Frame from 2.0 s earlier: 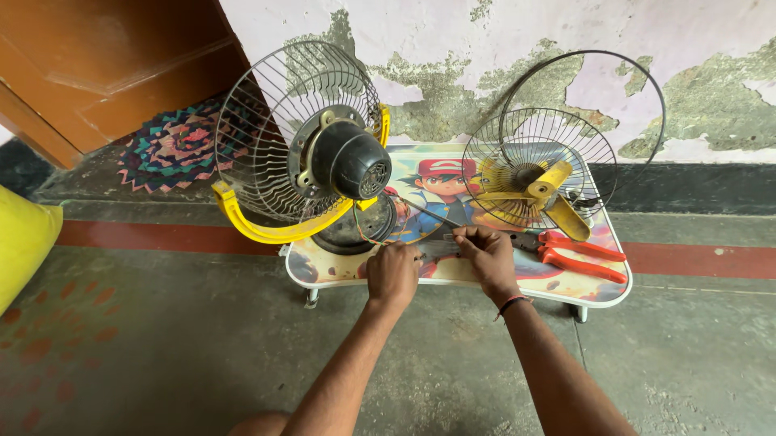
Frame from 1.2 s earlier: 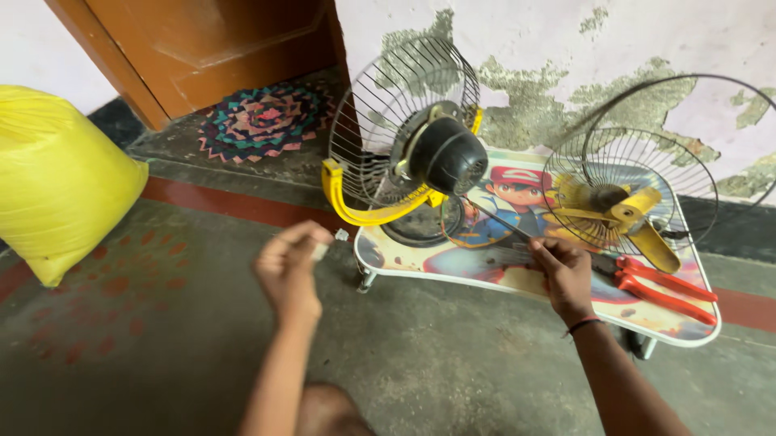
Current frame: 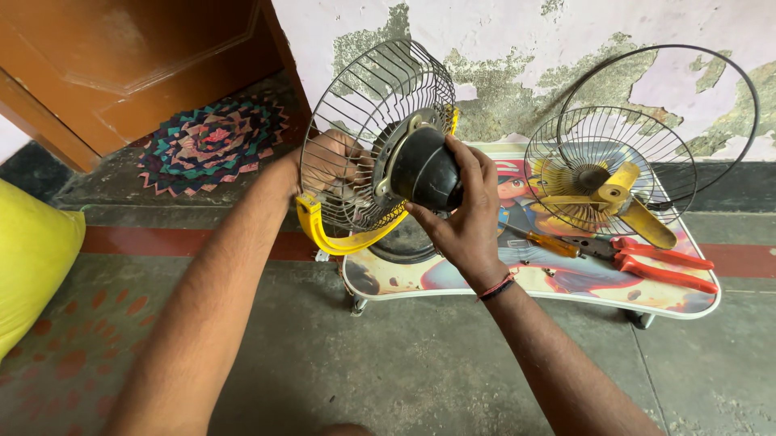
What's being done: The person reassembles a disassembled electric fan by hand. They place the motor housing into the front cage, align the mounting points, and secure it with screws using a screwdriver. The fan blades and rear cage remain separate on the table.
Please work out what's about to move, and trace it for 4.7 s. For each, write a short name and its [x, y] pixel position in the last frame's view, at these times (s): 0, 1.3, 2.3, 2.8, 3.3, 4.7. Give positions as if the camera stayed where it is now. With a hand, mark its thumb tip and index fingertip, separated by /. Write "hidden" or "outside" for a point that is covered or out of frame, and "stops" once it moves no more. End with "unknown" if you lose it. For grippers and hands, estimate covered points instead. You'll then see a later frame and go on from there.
black fan motor housing: [423, 167] [418, 169] [422, 170] [422, 172] [422, 171] [435, 157]
left hand: [362, 181]/[374, 172] [345, 139]/[357, 166] [356, 184]/[369, 158] [356, 189]/[368, 161] [352, 190]/[368, 165] [366, 188]/[371, 166]
right hand: [410, 207]/[450, 138] [405, 206]/[448, 138] [407, 210]/[447, 138] [407, 208]/[449, 139] [408, 208]/[452, 141] [529, 254]/[526, 245]

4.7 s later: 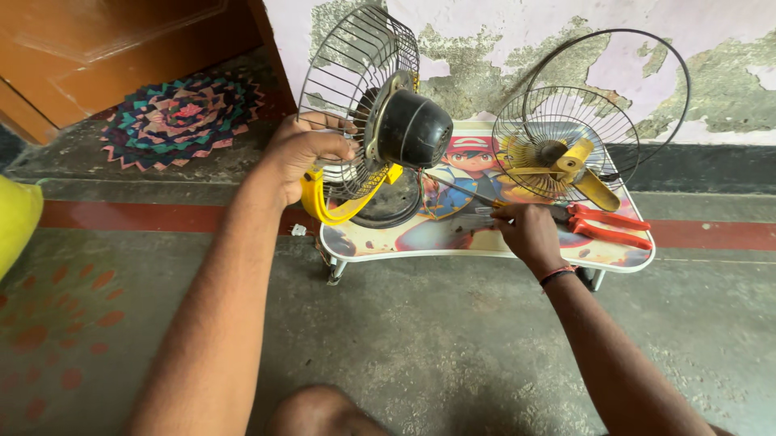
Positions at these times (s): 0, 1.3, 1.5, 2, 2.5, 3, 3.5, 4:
left hand: [347, 150]/[351, 130] [356, 154]/[358, 139] stops
right hand: [496, 221]/[494, 213] [390, 162]/[388, 156] [386, 159]/[386, 152] [383, 151]/[379, 163] [389, 158]/[388, 156] [382, 141]/[386, 168] [378, 155]/[381, 152] [380, 150]/[388, 165]

